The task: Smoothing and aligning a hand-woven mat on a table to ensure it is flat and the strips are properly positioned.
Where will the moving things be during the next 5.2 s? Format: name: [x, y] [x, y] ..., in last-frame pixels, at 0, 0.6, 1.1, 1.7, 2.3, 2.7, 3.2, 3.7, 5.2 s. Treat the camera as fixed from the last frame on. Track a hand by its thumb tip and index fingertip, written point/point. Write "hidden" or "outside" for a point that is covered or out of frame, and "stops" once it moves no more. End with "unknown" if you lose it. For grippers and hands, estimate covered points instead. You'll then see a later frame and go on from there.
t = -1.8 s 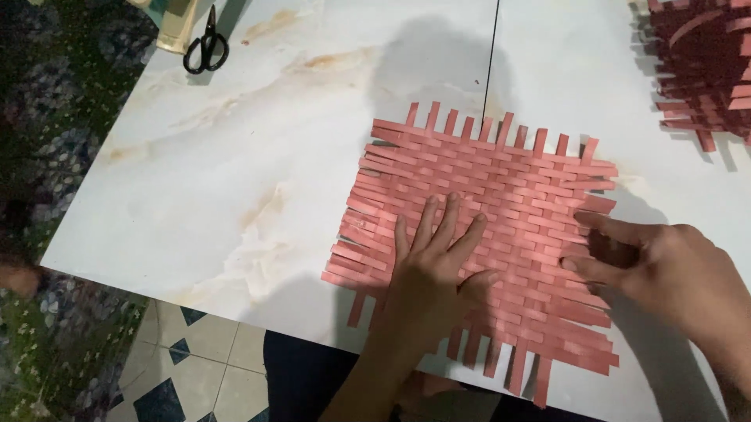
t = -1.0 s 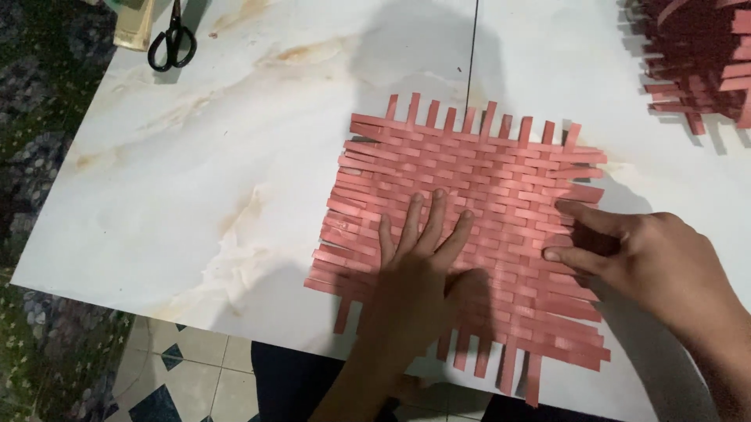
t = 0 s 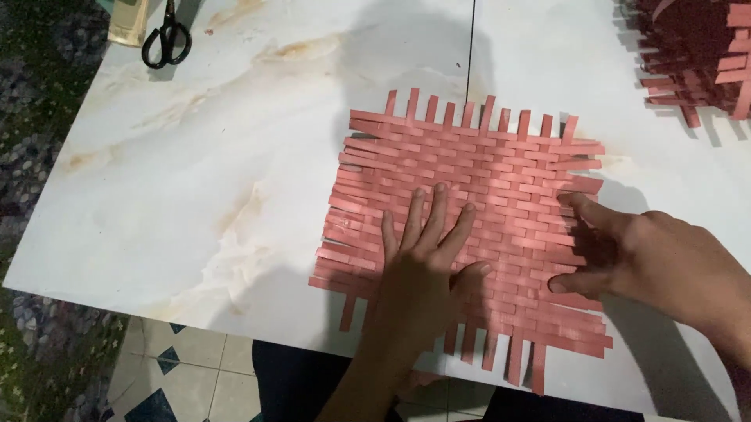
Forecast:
flat pink woven mat: [461, 232] [451, 234] [461, 227] [463, 212] [465, 210] [464, 209] [463, 208] [460, 221] [472, 236]
pink woven basket with loop handles: [702, 47] [702, 47] [702, 47] outside outside outside outside hidden hidden
left hand: [492, 266]/[474, 206] [488, 268]/[474, 205] [486, 256]/[476, 202] [486, 249]/[472, 204] [488, 245]/[472, 201] [489, 245]/[475, 202] [488, 243]/[473, 201] [485, 255]/[476, 207] [490, 260]/[478, 208]
right hand: [557, 290]/[564, 192] [561, 283]/[573, 195] outside outside outside outside outside outside [658, 208]/[640, 252]

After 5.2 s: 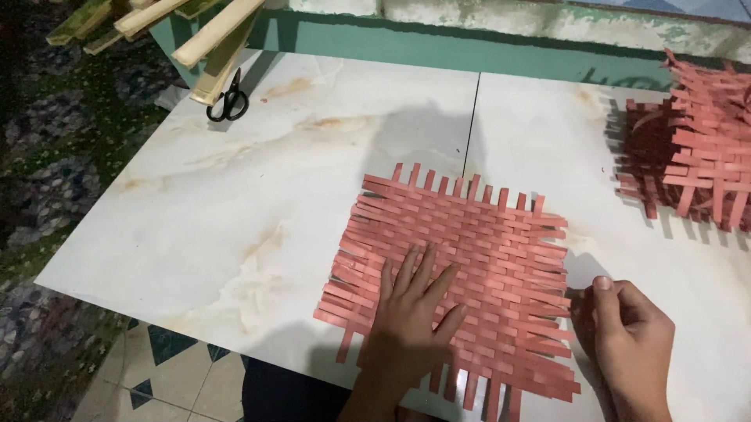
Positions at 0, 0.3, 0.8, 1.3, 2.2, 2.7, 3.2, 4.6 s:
flat pink woven mat: [452, 285] [450, 286] [452, 284] [458, 286] [458, 285] [453, 295] [445, 303] [448, 279]
left hand: [465, 306]/[459, 262] [465, 307]/[459, 264] [465, 307]/[458, 262] [464, 306]/[461, 261] [473, 312]/[461, 262] [474, 329]/[452, 272] [340, 286]/[330, 259] [316, 357]/[347, 301]
right hand: [600, 279]/[587, 314] [598, 279]/[586, 314] [599, 277]/[590, 314] [609, 279]/[588, 305] [625, 279]/[607, 288] [640, 287]/[628, 289] [597, 331]/[580, 340] [635, 401]/[629, 421]

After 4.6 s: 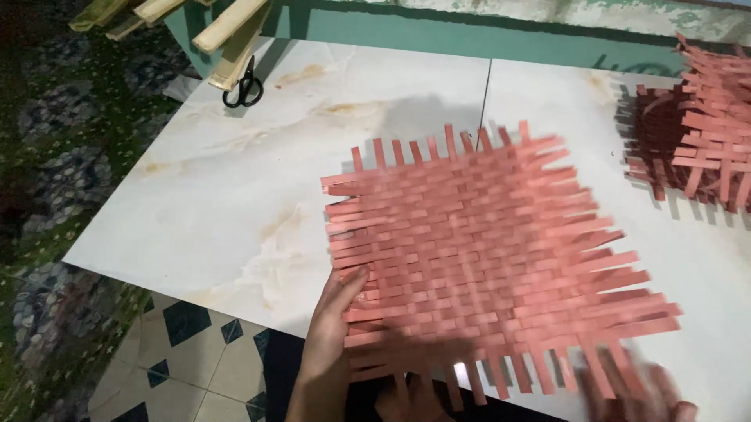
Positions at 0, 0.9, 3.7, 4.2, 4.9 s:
flat pink woven mat: [464, 252] [476, 251] hidden [504, 227] [493, 242]
left hand: [338, 325]/[367, 272] [356, 306]/[355, 269] [354, 275]/[376, 254] [373, 285]/[377, 249] [377, 285]/[384, 273]
right hand: [641, 371]/[635, 390] [585, 354]/[587, 323] unknown

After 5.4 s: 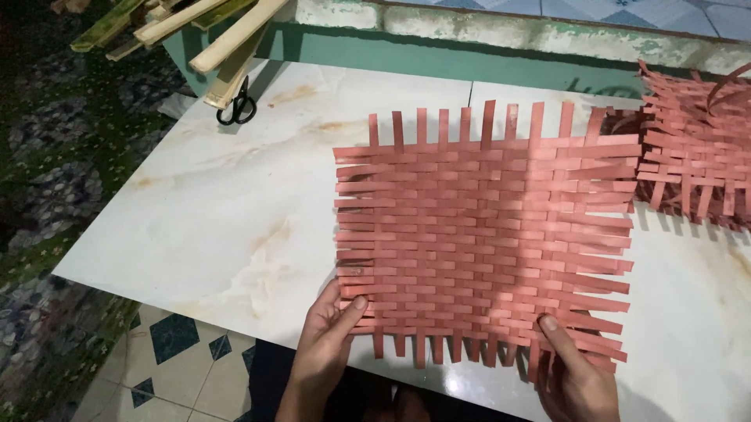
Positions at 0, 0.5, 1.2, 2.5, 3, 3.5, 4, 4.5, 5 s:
flat pink woven mat: [475, 238] [494, 161] [473, 203] stops
left hand: [365, 295]/[371, 261] [383, 212]/[387, 192] [392, 230]/[388, 211] [385, 234]/[384, 215] stops
right hand: [550, 320]/[546, 323] [559, 233]/[567, 263] [535, 246]/[541, 236] [528, 257]/[536, 273] [527, 261]/[538, 250] [531, 261]/[541, 245] [550, 248]/[543, 250] [585, 260]/[548, 264] [571, 277]/[551, 276]

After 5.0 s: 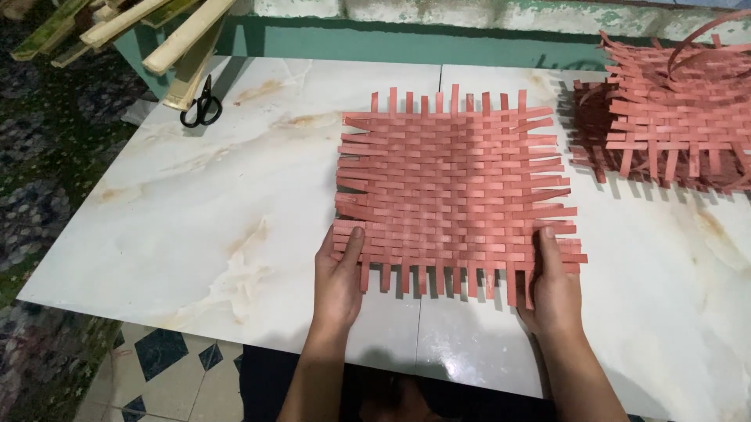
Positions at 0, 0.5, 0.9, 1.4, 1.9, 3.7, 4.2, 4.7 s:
flat pink woven mat: [447, 189] [448, 188] [448, 186] [448, 186] [447, 188] [428, 190] [449, 202] [444, 224]
left hand: [362, 225]/[359, 205] [360, 224]/[356, 205] [359, 224]/[357, 205] [359, 228]/[358, 210] [359, 227]/[359, 210] [346, 230]/[355, 220] stops
right hand: [550, 250]/[532, 251] [538, 235]/[528, 233] [525, 230]/[523, 234] [523, 225]/[522, 224] [525, 231]/[525, 238] [473, 175]/[463, 171] [536, 235]/[526, 259] [575, 260]/[534, 249]

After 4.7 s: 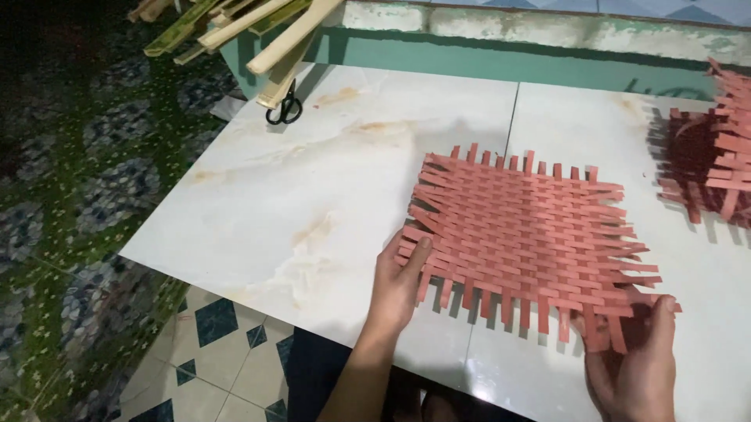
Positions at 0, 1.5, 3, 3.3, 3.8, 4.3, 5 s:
left hand: [428, 234]/[437, 219] [520, 347]/[517, 317] [510, 332]/[510, 342] [510, 328]/[509, 339] [495, 341]/[500, 338] [504, 350]/[505, 336] [495, 337]/[494, 342]
right hand: [670, 296]/[618, 279] [545, 280]/[549, 248] [523, 289]/[535, 251] [523, 289]/[535, 253] [523, 289]/[535, 252] [540, 288]/[540, 249] [537, 336]/[534, 260]

